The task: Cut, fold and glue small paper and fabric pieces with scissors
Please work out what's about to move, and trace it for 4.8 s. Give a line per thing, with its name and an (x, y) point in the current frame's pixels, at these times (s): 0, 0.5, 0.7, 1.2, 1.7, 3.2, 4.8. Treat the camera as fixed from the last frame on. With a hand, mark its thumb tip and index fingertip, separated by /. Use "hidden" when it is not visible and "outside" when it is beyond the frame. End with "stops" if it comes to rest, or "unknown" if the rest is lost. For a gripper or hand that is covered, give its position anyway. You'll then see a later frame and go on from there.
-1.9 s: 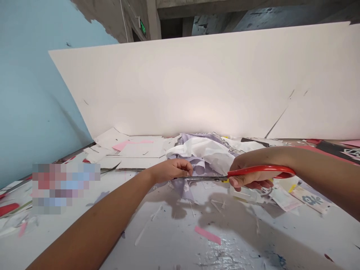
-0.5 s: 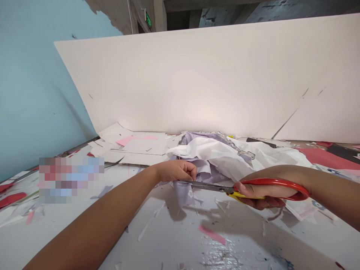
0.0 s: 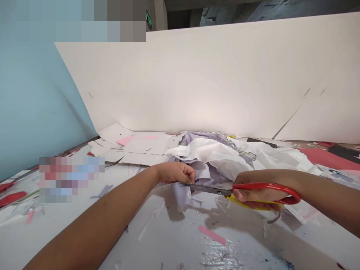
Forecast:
red and yellow scissors: (239, 194) (237, 195) (236, 194) (233, 192) (233, 196) (229, 199) (255, 184)
left hand: (190, 186)/(190, 183) (190, 188)/(189, 186) (190, 189)/(190, 187) (194, 193)/(191, 187) (191, 193)/(189, 189) (191, 194)/(191, 191) (161, 149)/(162, 142)
right hand: (231, 197)/(260, 206) (231, 197)/(260, 207) (232, 201)/(256, 210) (221, 194)/(247, 217) (222, 185)/(256, 232) (214, 186)/(245, 218) (246, 160)/(252, 208)

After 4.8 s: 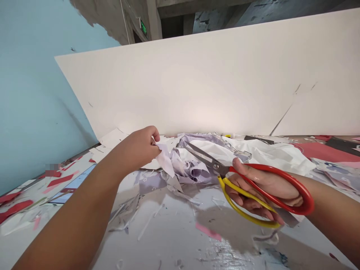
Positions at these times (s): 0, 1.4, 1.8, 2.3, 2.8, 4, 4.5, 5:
red and yellow scissors: (239, 180) (212, 210) (209, 204) (206, 205) (201, 203) (192, 194) (190, 195) (188, 198)
crumpled lavender and white cloth: (208, 156) (214, 162) (214, 160) (213, 160) (208, 159) (207, 158) stops
left hand: (155, 153)/(156, 146) (141, 166)/(136, 169) (152, 173)/(148, 177) (164, 178)/(159, 192) (156, 180)/(149, 196) stops
right hand: (230, 158)/(238, 202) (194, 191)/(212, 234) (192, 185)/(208, 229) (187, 183)/(207, 232) (184, 184)/(209, 231) (178, 177)/(193, 216) (178, 178)/(192, 213) (180, 178)/(186, 219)

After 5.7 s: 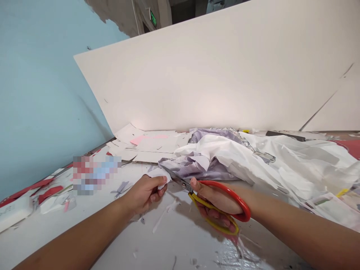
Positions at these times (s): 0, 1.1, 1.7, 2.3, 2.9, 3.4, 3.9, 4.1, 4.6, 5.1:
left hand: (166, 178)/(159, 192) (168, 181)/(159, 195) (166, 184)/(155, 198) (169, 184)/(159, 199) (165, 183)/(155, 199) (167, 185)/(157, 198) (170, 185)/(160, 200) stops
right hand: (191, 176)/(206, 216) (195, 176)/(205, 214) (200, 169)/(203, 218) (197, 173)/(203, 215) (198, 177)/(204, 217) (197, 175)/(202, 217) (195, 175)/(202, 217) (195, 178)/(203, 218) (195, 182)/(210, 217) (194, 182)/(214, 218)

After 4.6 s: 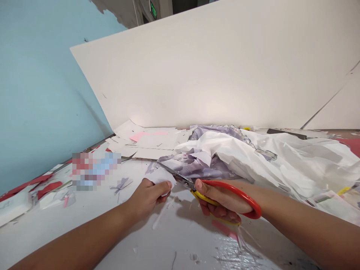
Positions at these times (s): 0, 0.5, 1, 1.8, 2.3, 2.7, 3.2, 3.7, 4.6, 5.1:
red and yellow scissors: (206, 191) (205, 192) (206, 192) (205, 191) (209, 191) (223, 189) (226, 188) (214, 192) (205, 187) (215, 173)
small lavender floral fabric piece: hidden hidden hidden hidden hidden hidden hidden hidden (162, 176) (190, 207)
left hand: (169, 184)/(159, 199) (169, 183)/(159, 199) (168, 184)/(158, 200) (170, 184)/(160, 202) (168, 184)/(159, 200) (161, 173)/(151, 186) (159, 172)/(150, 186) (171, 184)/(160, 202) (167, 180)/(160, 195) (168, 194)/(171, 200)
right hand: (196, 179)/(211, 215) (195, 179)/(214, 215) (196, 181)/(214, 215) (191, 183)/(211, 215) (199, 173)/(205, 215) (211, 163)/(227, 223) (215, 159)/(235, 227) (201, 165)/(210, 225) (194, 169)/(200, 201) (212, 177)/(217, 179)

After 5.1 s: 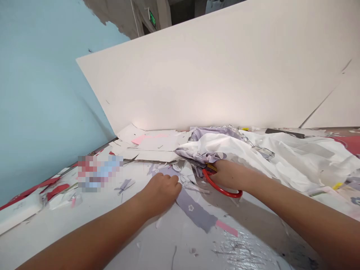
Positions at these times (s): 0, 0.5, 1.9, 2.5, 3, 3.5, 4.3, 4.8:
red and yellow scissors: (211, 171) (215, 185) (218, 186) (263, 194) stops
small lavender floral fabric piece: (190, 204) (189, 206) (164, 173) (169, 175) (197, 189) (192, 196) (204, 230) (205, 224)
left hand: (169, 192)/(172, 199) (169, 187)/(179, 190) (161, 177)/(163, 168) (171, 175)/(173, 153) (186, 189)/(181, 181) (176, 182)/(169, 173) (194, 231)/(200, 198) unknown
right hand: (210, 176)/(215, 178) (218, 188)/(217, 183) (242, 203)/(237, 200) (208, 225)/(203, 176) (213, 184)/(222, 194) (210, 187)/(217, 193) (218, 228)/(204, 204) (214, 214)/(201, 202)

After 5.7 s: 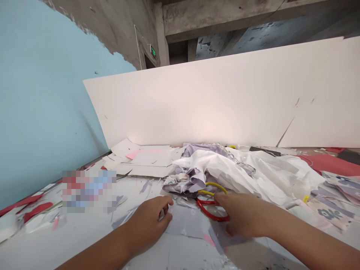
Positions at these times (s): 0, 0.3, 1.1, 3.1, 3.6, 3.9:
red and yellow scissors: (207, 200) (206, 199) (252, 215) (201, 161) (206, 159) (205, 159)
crumpled lavender and white cloth: (216, 169) (216, 169) (218, 168) (222, 160) (227, 162) (227, 161)
left hand: (167, 213)/(172, 209) (167, 211)/(174, 201) (169, 210)/(175, 206) (144, 166)/(144, 163) unknown
right hand: (232, 228)/(223, 213) (214, 205)/(217, 204) (297, 228)/(286, 226) (198, 169)/(198, 168) (202, 168)/(203, 166) (202, 170)/(203, 167)

